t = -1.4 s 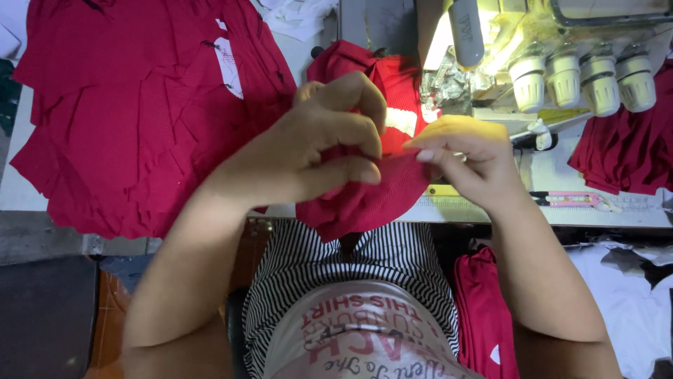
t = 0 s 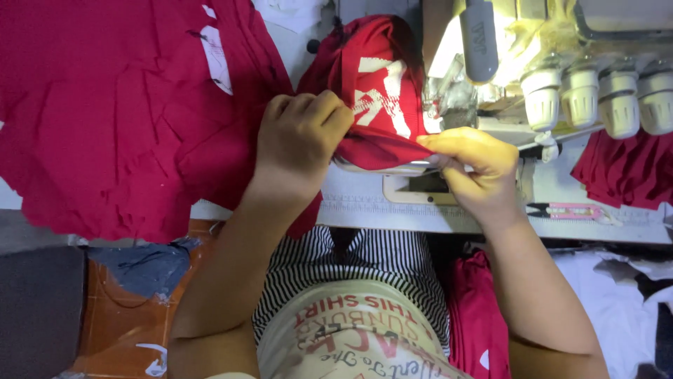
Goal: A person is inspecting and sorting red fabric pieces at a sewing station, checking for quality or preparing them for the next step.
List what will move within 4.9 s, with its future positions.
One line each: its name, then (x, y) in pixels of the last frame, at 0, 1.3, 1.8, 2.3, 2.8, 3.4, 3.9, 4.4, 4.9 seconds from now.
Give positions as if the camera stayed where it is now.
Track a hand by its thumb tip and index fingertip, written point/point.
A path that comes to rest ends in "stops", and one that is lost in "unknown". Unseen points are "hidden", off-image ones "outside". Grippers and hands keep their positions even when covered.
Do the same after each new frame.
red shirt with white print: (363, 105) (305, 131) (301, 144) (390, 157) (391, 152) (362, 132) (361, 137) (357, 138) (389, 154)
left hand: (326, 111)/(337, 131) (261, 18)/(286, 30) (249, 27)/(272, 44) (399, 219)/(415, 152) (402, 188)/(405, 130) (332, 144)/(323, 137) (320, 198)/(341, 190) (325, 159)/(325, 161) (392, 248)/(372, 198)
right hand: (427, 151)/(425, 151) (417, 134)/(425, 112) (394, 157)/(386, 150) (447, 241)/(428, 234) (444, 217)/(425, 214) (442, 162)/(431, 158) (428, 155)/(420, 134) (446, 154)/(414, 143) (434, 166)/(433, 160)

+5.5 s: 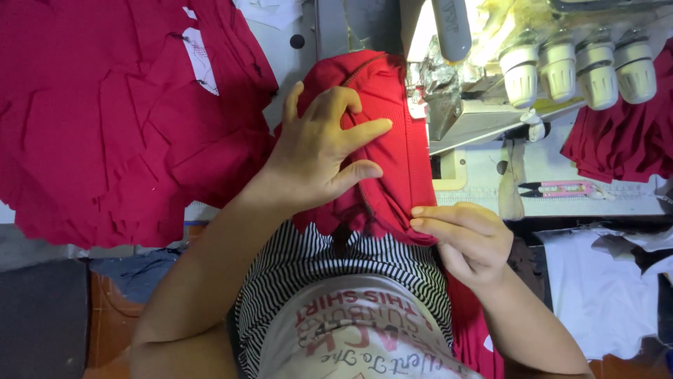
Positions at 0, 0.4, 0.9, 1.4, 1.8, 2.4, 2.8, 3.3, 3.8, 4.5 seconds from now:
red shirt with white print: (373, 147) (370, 138) (367, 111) (365, 99) (370, 120) (357, 90) (355, 107) (362, 122) (351, 91) (314, 179)
left hand: (384, 171)/(384, 124) (381, 156)/(390, 108) (367, 145)/(362, 141) (391, 175)/(377, 188) (395, 212)/(395, 145) (366, 168)/(370, 155) (360, 189)/(375, 207) (369, 172)/(364, 178) (379, 130)/(392, 125) (368, 236)/(370, 218)
right hand: (441, 229)/(417, 224) (439, 213)/(415, 207) (442, 155)/(412, 152) (416, 146)/(404, 146) (439, 233)/(416, 229) (433, 164)/(411, 168) (443, 163)/(411, 163) (432, 220)/(419, 219) (424, 161)/(412, 160) (401, 187)/(388, 171)

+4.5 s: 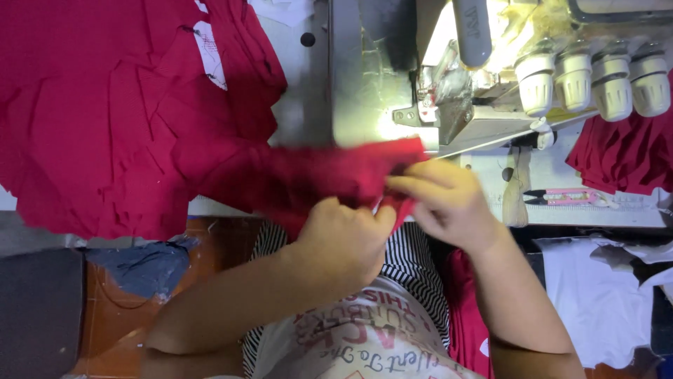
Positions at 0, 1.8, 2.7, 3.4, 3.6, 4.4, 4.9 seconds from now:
red shirt with unfinished neckline: (158, 84) (129, 31) (65, 42) (334, 232) (462, 335) (431, 240) (442, 214)
left hand: (372, 237)/(375, 220) outside outside (249, 127)/(255, 148) (305, 114)/(263, 61) (195, 62)/(204, 30) (400, 168)/(414, 166)
right hand: (407, 191)/(395, 174) (544, 237)/(539, 216) (174, 74)/outside (471, 185)/(466, 184) (584, 375)/(541, 354) (437, 191)/(430, 205) (505, 156)/(515, 161)

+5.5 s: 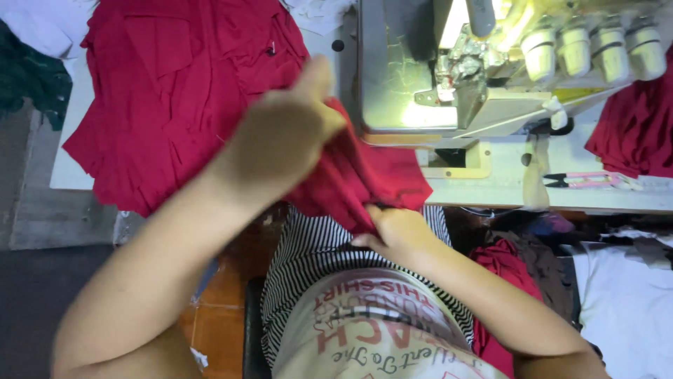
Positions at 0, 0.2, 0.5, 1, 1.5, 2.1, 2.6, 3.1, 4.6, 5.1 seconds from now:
red shirt with unfinished neckline: (352, 179) (317, 175) (334, 152) (376, 128) (387, 123) (400, 119) (387, 112) stops
red ribbed collar band: hidden hidden hidden hidden hidden outside outside (491, 201) (442, 227) (446, 199)
left hand: (325, 112)/(319, 121) (240, 91)/(241, 81) (347, 19)/(341, 6) (395, 97)/(416, 73) (411, 66)/(410, 65) (403, 90)/(416, 80) (415, 109)/(437, 102) (488, 171)/(487, 139) (447, 215)/(444, 213) (406, 170)/(413, 168)
right hand: (355, 237)/(371, 215) (384, 244)/(385, 260) (396, 212)/(391, 210) (427, 188)/(434, 191) (484, 160)/(493, 148) outside outside (507, 180)/(520, 156) (445, 210)/(455, 215) (494, 196)/(510, 193)

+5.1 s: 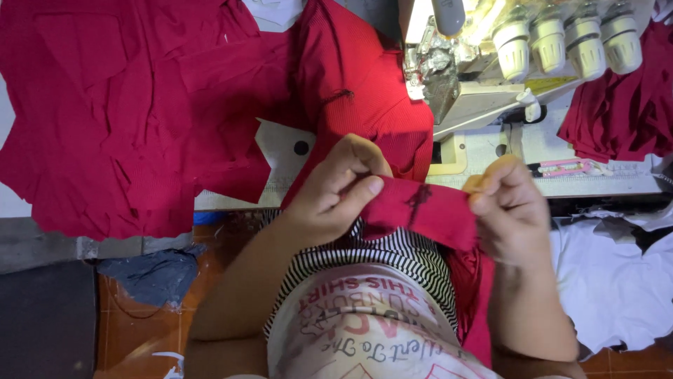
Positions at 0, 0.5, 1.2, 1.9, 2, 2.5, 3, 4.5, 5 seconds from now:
red shirt with unfinished neckline: (352, 105) (352, 105) (352, 105) (352, 105) (330, 140) (322, 129) (321, 99) (341, 99) (338, 91)
red ribbed collar band: (423, 208) (434, 205) (435, 191) (396, 132) (392, 139) (389, 136) (388, 136) (406, 135) (406, 121)
left hand: (379, 181)/(386, 180) (390, 190)/(389, 188) (396, 171)/(388, 180) (377, 74)/(380, 57) (375, 87)/(377, 66) (378, 90)/(381, 68) (379, 114)/(383, 103) (424, 105)/(391, 56) (374, 117)/(397, 108)
right hand: (471, 201)/(488, 197) (479, 226)/(483, 204) (481, 189)/(511, 189) (414, 166)/(421, 174) (408, 179)/(414, 182) (406, 171)/(405, 177) (402, 152)/(391, 123) (422, 135)/(446, 110) (421, 131)/(447, 105)

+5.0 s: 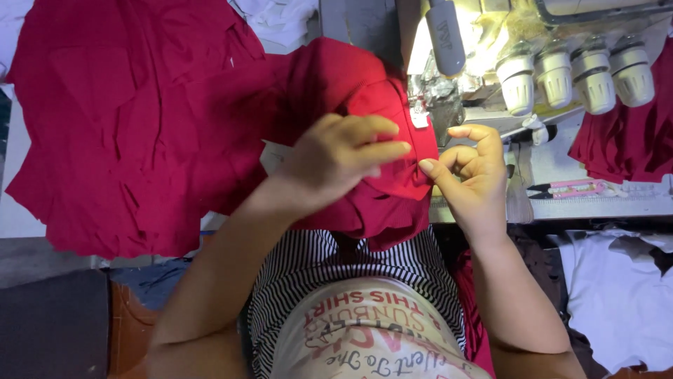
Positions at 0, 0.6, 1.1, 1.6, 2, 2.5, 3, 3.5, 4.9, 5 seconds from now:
red shirt with unfinished neckline: (342, 126) (352, 146) (352, 146) (352, 146) (352, 146) (352, 146) (346, 158) (301, 275) (361, 184) (363, 225)
red ribbed collar band: (410, 153) (386, 149) (377, 142) (432, 171) (453, 177) (447, 190) (449, 232) (368, 240) (427, 201) (406, 218)
left hand: (379, 149)/(400, 142) (324, 175)/(331, 181) (350, 156)/(332, 174) (397, 162)/(393, 155) (430, 184)/(422, 181) (426, 166)/(412, 166) (330, 217)/(320, 216) (315, 320)/(309, 320) (406, 278)/(393, 290) (377, 274)/(361, 284)
right hand: (426, 161)/(453, 136) (457, 148)/(464, 133) (412, 143)/(396, 136) (479, 205)/(480, 205) (487, 222)/(483, 218) (472, 228)/(464, 202) (508, 341)/(499, 328) (340, 332)/(349, 317) (443, 266)/(446, 245) (461, 188)/(465, 176)

